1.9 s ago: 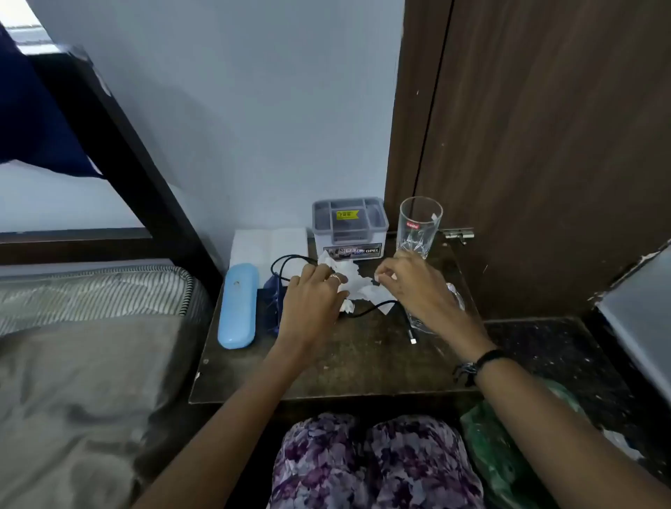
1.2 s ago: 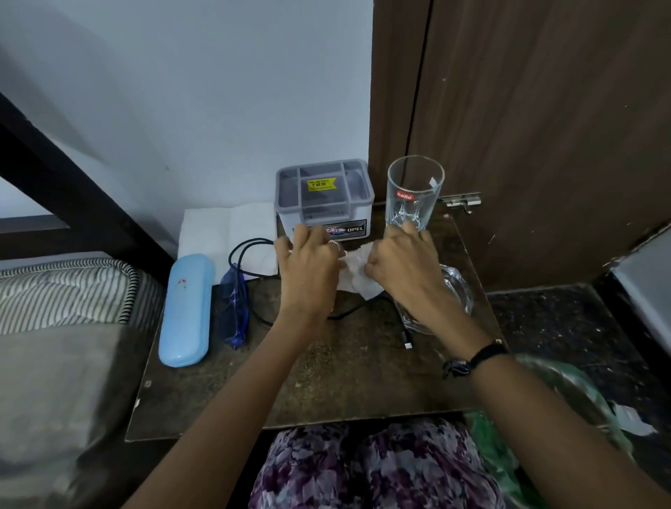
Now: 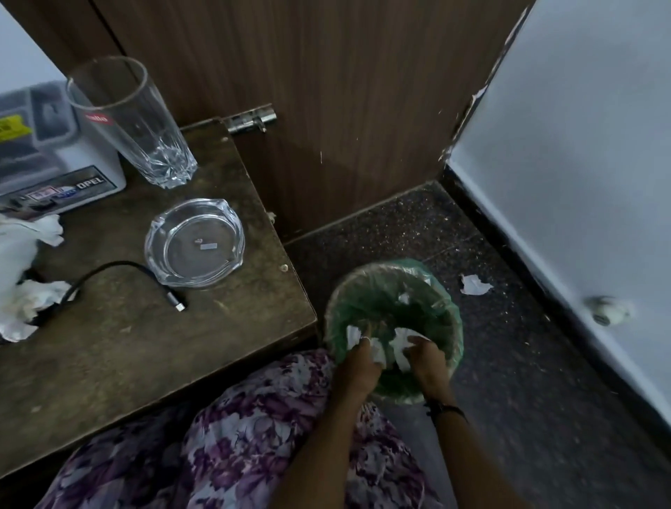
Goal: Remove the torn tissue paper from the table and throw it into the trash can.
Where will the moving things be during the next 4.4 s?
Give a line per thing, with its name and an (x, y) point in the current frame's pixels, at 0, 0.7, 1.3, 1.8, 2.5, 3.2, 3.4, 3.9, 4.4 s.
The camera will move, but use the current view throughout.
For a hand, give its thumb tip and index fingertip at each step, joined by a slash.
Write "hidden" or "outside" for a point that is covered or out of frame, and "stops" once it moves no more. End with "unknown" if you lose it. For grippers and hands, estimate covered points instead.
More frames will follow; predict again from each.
large crumpled white tissue piece: (16, 283) (16, 283) (11, 275) outside (407, 300) hidden hidden hidden hidden
small torn white tissue scrap: hidden hidden hidden hidden (25, 234) (25, 234) (25, 234) (16, 238) (315, 286)
left hand: (381, 360)/(373, 332) (215, 285)/(217, 258) outside outside (395, 319)/(393, 323) (291, 271)/(304, 253) (61, 264)/(68, 250) outside (282, 285)/(294, 284)
right hand: (407, 347)/(403, 346) (233, 267)/(213, 252) (17, 284)/(47, 273) (40, 258)/(53, 263) (408, 329)/(408, 335) (300, 259)/(290, 244) (78, 243)/(76, 229) (17, 225)/(36, 223) (302, 285)/(307, 278)

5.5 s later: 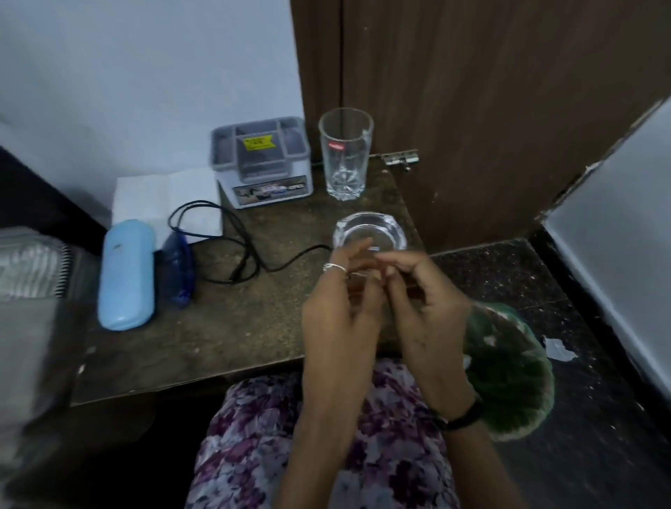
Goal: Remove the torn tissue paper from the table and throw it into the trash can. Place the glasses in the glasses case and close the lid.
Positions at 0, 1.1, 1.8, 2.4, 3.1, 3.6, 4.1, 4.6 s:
light blue glasses case: (127, 275) (130, 259) (279, 324) (265, 307) (269, 303) (276, 309) (278, 305) (281, 305)
left hand: (381, 268)/(388, 239) (136, 299)/(76, 265) (256, 354)/(243, 312) (216, 316)/(217, 282) (270, 334)/(225, 284) (263, 338)/(233, 289) (268, 339)/(230, 284) (266, 347)/(206, 270)
right hand: (386, 264)/(373, 253) (243, 254)/(225, 256) (283, 332)/(274, 298) (290, 317)/(240, 288) (257, 330)/(239, 272) (284, 328)/(252, 287) (280, 319)/(256, 283) (268, 234)/(238, 231)

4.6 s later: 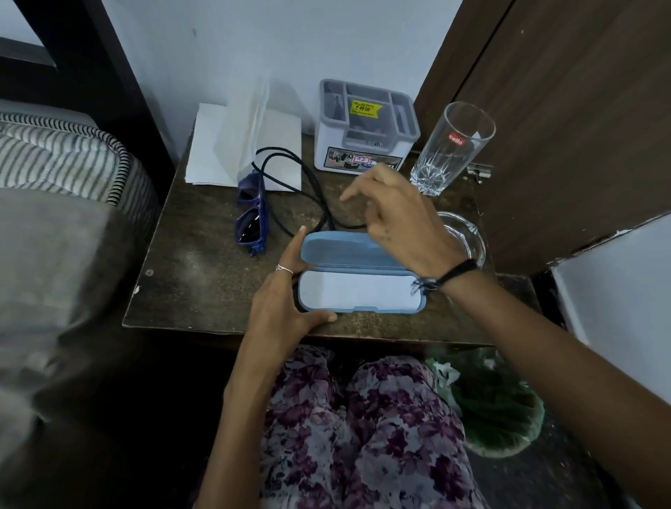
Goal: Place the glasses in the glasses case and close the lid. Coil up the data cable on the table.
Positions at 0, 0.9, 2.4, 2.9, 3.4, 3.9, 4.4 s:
light blue glasses case: (361, 281) (361, 279) (375, 283) (371, 284) (242, 256) (204, 234) (210, 233)
blue sunglasses: (251, 213) (343, 220) hidden hidden hidden hidden hidden
black data cable: (306, 194) (306, 194) (306, 194) (306, 194) (306, 194) (306, 194) (302, 212)
left hand: (335, 319)/(306, 225) (341, 310)/(290, 223) (345, 282)/(313, 225) (339, 287)/(325, 244) (248, 287)/(223, 255) (213, 250)/(186, 226) (228, 257)/(223, 233)
right hand: (375, 208)/(344, 195) (359, 219)/(365, 234) (357, 326)/(378, 263) (383, 310)/(387, 257) (282, 255)/(268, 216) (273, 218)/(255, 191) (299, 252)/(302, 231)

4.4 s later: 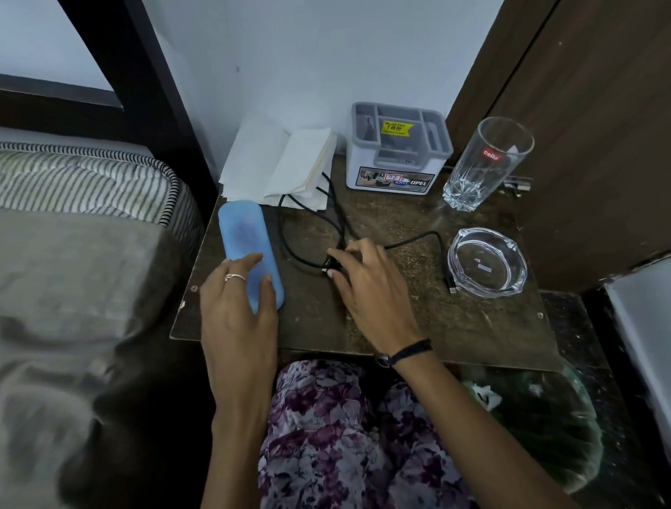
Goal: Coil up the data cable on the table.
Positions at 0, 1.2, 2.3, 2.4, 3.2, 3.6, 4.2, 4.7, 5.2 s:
black data cable: (335, 233) (371, 276) (471, 216) (454, 228) (449, 213) (525, 240) (574, 348) hidden (603, 364)
left hand: (265, 276)/(261, 252) (461, 228)/(491, 248) (445, 110)/(487, 94) (422, 120)/(443, 91) (410, 155)/(411, 176) (486, 152)/(577, 179) (552, 315)/(527, 377) (518, 219)/(607, 302) (529, 241)/(599, 339)
right hand: (331, 270)/(334, 249) (460, 175)/(428, 201) (430, 205)/(425, 250) (413, 229)/(397, 273) (461, 208)/(455, 240) (464, 212)/(454, 254) (579, 220)/(536, 189) (552, 253)/(488, 237) (479, 292)/(468, 270)

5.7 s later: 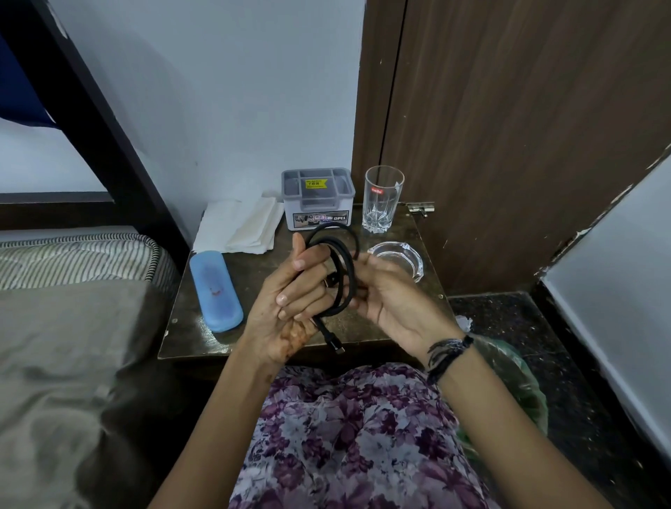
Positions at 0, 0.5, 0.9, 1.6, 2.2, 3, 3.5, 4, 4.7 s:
black data cable: (330, 271) (331, 268) (327, 266) (306, 274) (338, 273) (341, 277) (332, 275) (302, 278) (293, 257)
left hand: (329, 234)/(346, 259) (312, 238)/(310, 274) (303, 236)/(306, 272) (285, 240)/(290, 272) (314, 242)/(331, 256) unknown
right hand: (341, 260)/(340, 258) (347, 258)/(357, 251) (323, 290)/(332, 269) (387, 264)/(382, 253) (350, 265)/(345, 259) (348, 277)/(345, 282) (330, 286)/(333, 278) (324, 290)/(306, 295) (313, 269)/(310, 266)

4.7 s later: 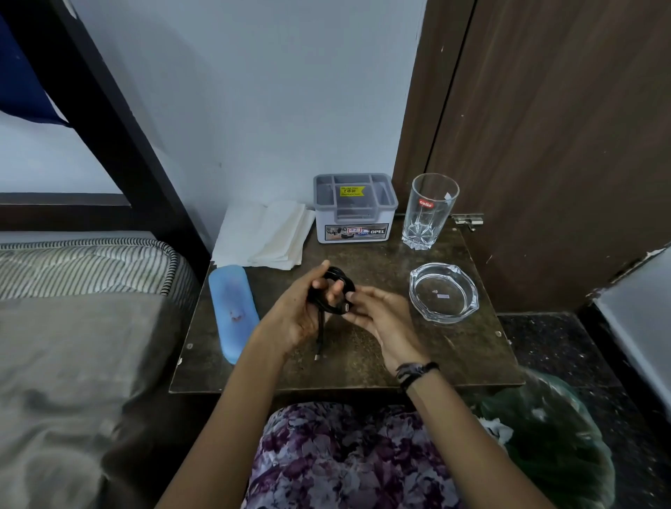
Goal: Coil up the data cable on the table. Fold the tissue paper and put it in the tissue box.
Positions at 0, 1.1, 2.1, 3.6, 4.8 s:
black data cable: (332, 292) (301, 291) stops
stack of white tissue sheets: (263, 235) (267, 228) (340, 265) (352, 300) (375, 275)
left hand: (330, 263)/(326, 283) (255, 250)/(225, 244) (336, 275)/(300, 259) (330, 319)/(337, 302) (362, 297)/(365, 258)
right hand: (348, 294)/(345, 291) (274, 221)/(287, 252) (364, 289)/(371, 270) (367, 300)/(392, 275) (375, 291)/(368, 262)

